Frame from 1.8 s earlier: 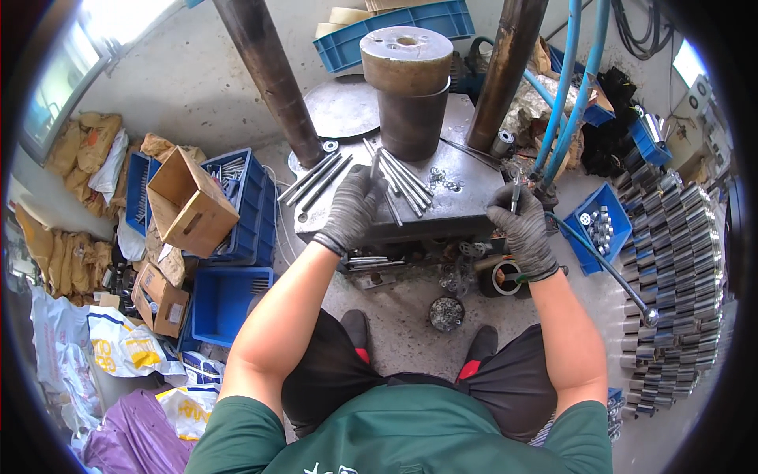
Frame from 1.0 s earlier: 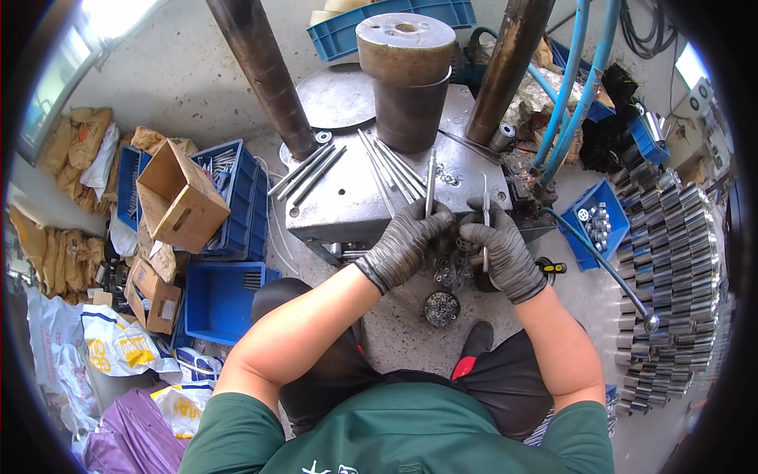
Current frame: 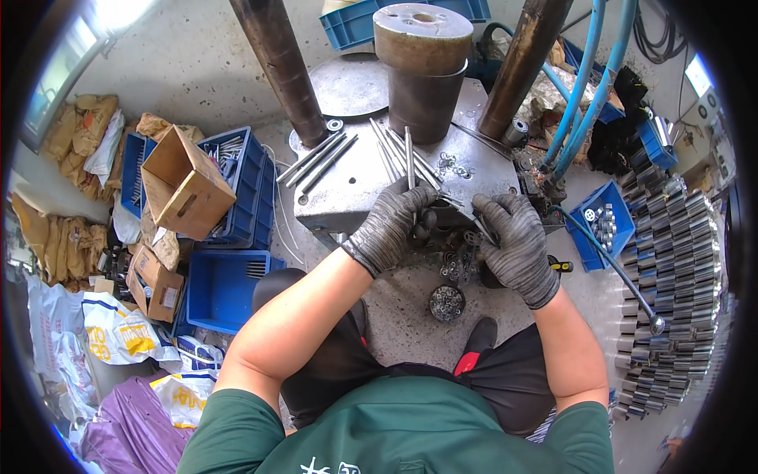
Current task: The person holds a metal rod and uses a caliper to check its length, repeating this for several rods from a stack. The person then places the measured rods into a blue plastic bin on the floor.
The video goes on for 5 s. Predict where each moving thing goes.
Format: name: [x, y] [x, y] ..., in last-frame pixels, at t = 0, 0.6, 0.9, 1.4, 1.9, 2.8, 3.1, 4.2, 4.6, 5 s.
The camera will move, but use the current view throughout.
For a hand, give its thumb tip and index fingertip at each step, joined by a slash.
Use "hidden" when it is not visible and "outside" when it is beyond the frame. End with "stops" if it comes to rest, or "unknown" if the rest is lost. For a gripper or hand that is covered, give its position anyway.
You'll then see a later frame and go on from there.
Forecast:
metal pliers: [477, 220] [500, 212] [514, 207] [492, 230] [476, 239] [484, 206] [480, 202] [497, 208] [488, 208] [477, 226]
steel rod: [411, 174] [431, 171] [445, 188] [460, 210] [459, 208] [415, 166] [403, 172] [452, 196] [408, 175] [408, 176]
left hand: [432, 188]/[430, 190] [432, 190]/[437, 188] [431, 198]/[435, 189] [444, 209]/[452, 202] [432, 217]/[452, 201] [413, 195]/[422, 159] [404, 180]/[420, 171] [465, 212]/[465, 213] [431, 195]/[434, 197] [427, 188]/[427, 192]
right hand: [491, 235]/[479, 201] [503, 223]/[494, 193] [510, 223]/[507, 192] [498, 254]/[487, 221] [479, 262]/[465, 228] [492, 213]/[483, 188] [486, 209]/[483, 190] [472, 222]/[480, 205] [480, 238]/[475, 210] [493, 238]/[482, 202]

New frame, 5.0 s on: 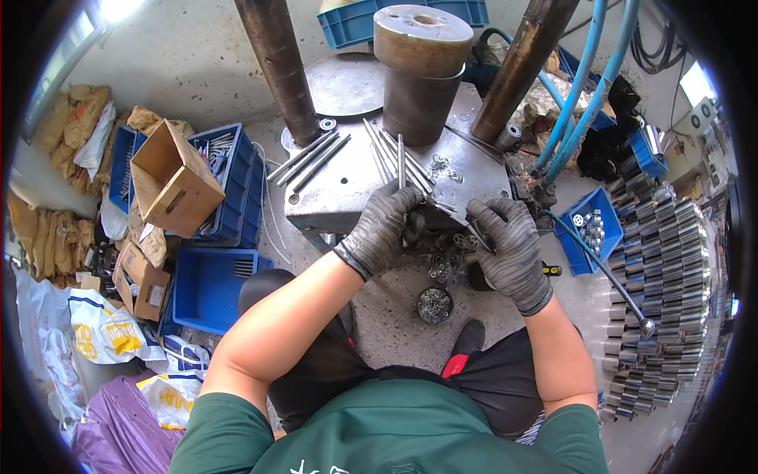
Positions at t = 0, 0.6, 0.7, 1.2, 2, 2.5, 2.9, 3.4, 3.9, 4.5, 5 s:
metal pliers: [469, 229] [468, 227] [469, 227] [509, 206] [485, 240] [481, 245] [479, 238] [487, 220] [464, 207] [463, 196] [493, 173]
steel rod: [402, 178] [407, 179] [407, 179] [437, 191] [442, 219] [437, 228] [418, 190] [307, 159] hidden hidden hidden
steel rod: [383, 173] [383, 173] [383, 173] [383, 173] [383, 173] [383, 173] [383, 173] [383, 173] [391, 184] [381, 181] [362, 171]
left hand: [420, 190]/[419, 193] [425, 195]/[424, 195] [426, 195]/[424, 198] [427, 202]/[435, 182] [439, 216]/[447, 217] [433, 222]/[448, 222] [416, 204]/[420, 199] [328, 172]/[332, 165] [381, 186]/[389, 172] [383, 194]/[376, 183] [361, 185]/[350, 164]
right hand: [484, 241]/[475, 205] [481, 241]/[472, 206] [483, 239]/[472, 206] [504, 227]/[504, 197] [482, 260]/[476, 228] [478, 264]/[468, 230] [477, 264]/[462, 237] [487, 227]/[484, 207] [473, 212]/[464, 192] [475, 205]/[467, 187] [488, 180]/[494, 166]

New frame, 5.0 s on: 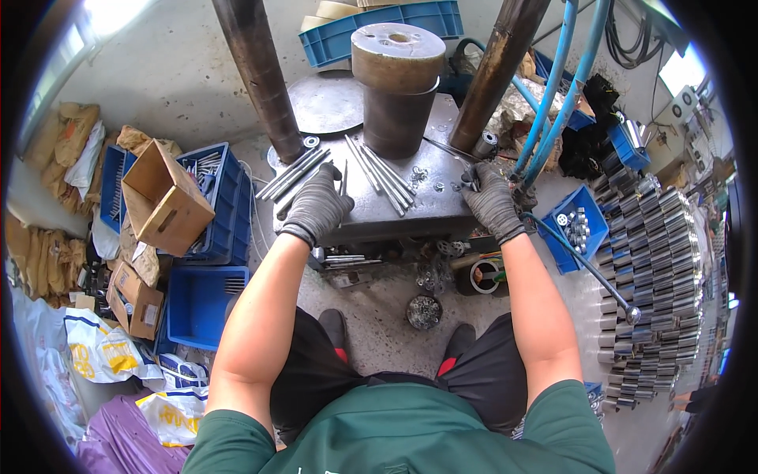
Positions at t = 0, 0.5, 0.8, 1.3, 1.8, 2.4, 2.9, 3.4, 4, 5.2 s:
metal pliers: [471, 180] [465, 176] [472, 169] [490, 164] [477, 192] [469, 209] [453, 227] [448, 227] [481, 212] [451, 247]
steel rod: [343, 186] [331, 183] [335, 179] [336, 178] [377, 187] [414, 198] [374, 192] [378, 192] [405, 194] [412, 227]
left hand: [345, 199]/[334, 179] [357, 179]/[353, 170] [358, 169]/[356, 173] [356, 160]/[373, 166] [415, 205]/[413, 194] [434, 213]/[434, 209] [404, 192]/[404, 196] [409, 200]/[405, 201] [409, 206]/[414, 195] [414, 225]/[430, 211]
right hand: [467, 187]/[472, 174] [461, 188]/[467, 169] [465, 182]/[467, 171] [471, 179]/[474, 172] [450, 207]/[458, 186] [447, 218]/[456, 197] [464, 241]/[455, 203] [463, 240]/[449, 206] [477, 228]/[471, 197] [455, 266]/[439, 239]

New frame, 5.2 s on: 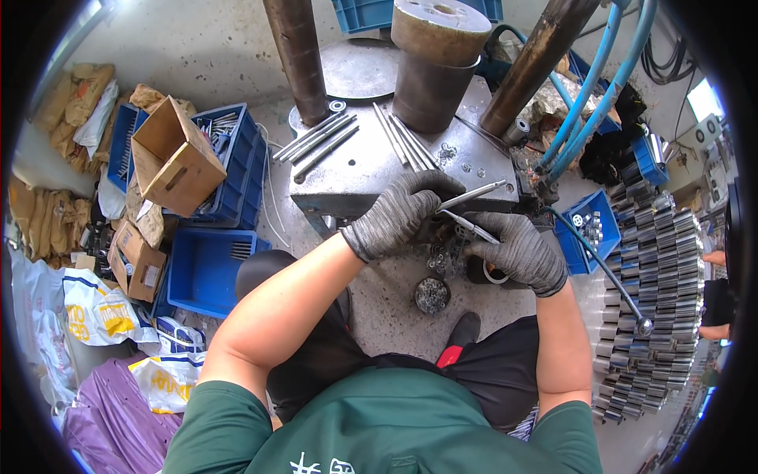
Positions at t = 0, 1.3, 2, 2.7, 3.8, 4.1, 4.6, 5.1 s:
metal pliers: [476, 230] [481, 206] [510, 199] [496, 207] [479, 162] [482, 158] [500, 174] [487, 211]
steel rod: [463, 198] [405, 156] [460, 178] [460, 187] [421, 159] [417, 160] [400, 150] [420, 173]
left hand: [443, 202]/[459, 190] [413, 164]/[426, 147] [470, 202]/[468, 189] [457, 208]/[460, 198] [436, 168]/[431, 166] [429, 171]/[428, 166] [411, 164]/[410, 161] [442, 179]/[438, 183]
right hand: [479, 251]/[464, 221] [482, 203]/[485, 193] [484, 206]/[493, 195] [476, 214]/[474, 198] [478, 178]/[481, 160] [477, 170]/[483, 158] [492, 195]/[501, 162] [499, 226]/[496, 189]

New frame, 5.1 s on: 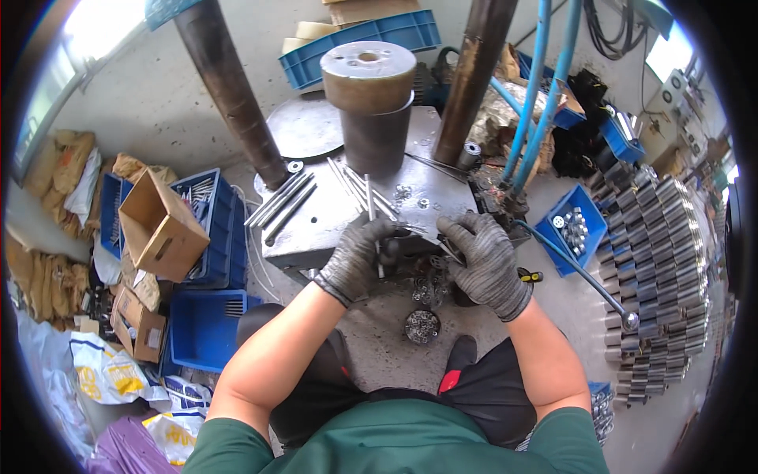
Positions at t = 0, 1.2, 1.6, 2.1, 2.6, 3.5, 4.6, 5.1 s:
metal pliers: [441, 244] [471, 239] [450, 269] [457, 261] [450, 263] [469, 221] [522, 209] [513, 196]
steel rod: [373, 220] [408, 229] [423, 251] [415, 250] [413, 249] [331, 204] hidden hidden
left hand: [395, 223]/[392, 226] [398, 241]/[411, 214] [414, 253]/[431, 240] [414, 244]/[428, 240] [407, 246]/[418, 243] [319, 214]/[332, 196] [300, 207]/[281, 181] [297, 209]/[277, 193]
right hand: [457, 256]/[445, 222] [475, 254]/[465, 222] [455, 286]/[442, 259] [463, 281]/[449, 251] [464, 281]/[446, 252] [462, 246]/[453, 232] [515, 228]/[498, 206] [512, 219]/[497, 196]

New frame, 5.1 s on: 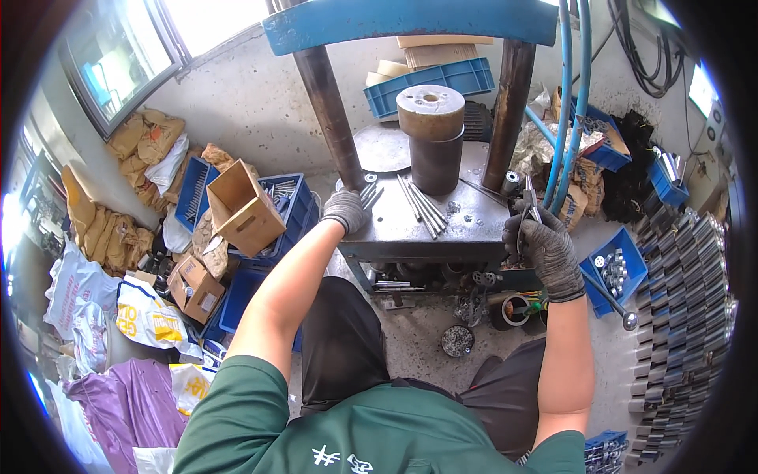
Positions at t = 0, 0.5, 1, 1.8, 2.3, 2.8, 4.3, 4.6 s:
metal pliers: [531, 207] [531, 243] [533, 243] [543, 244] [537, 271] [561, 274] stops
bunch of steel rods: [358, 201] [367, 228] [368, 236] [349, 190] [262, 297] [296, 319] stops
left hand: [368, 211]/[353, 197] [377, 246]/[386, 219] [379, 237]/[387, 228] [363, 185]/[355, 175] [262, 286]/[261, 286] [297, 315]/[291, 319] [293, 314]/[294, 314] [301, 315]/[304, 317]
right hand: [527, 224]/[519, 208] [527, 252]/[523, 244] [533, 252]/[526, 245] [545, 245]/[536, 238] [539, 274]/[532, 270] [562, 278]/[562, 274] [560, 281]/[562, 279] [557, 282]/[559, 278]

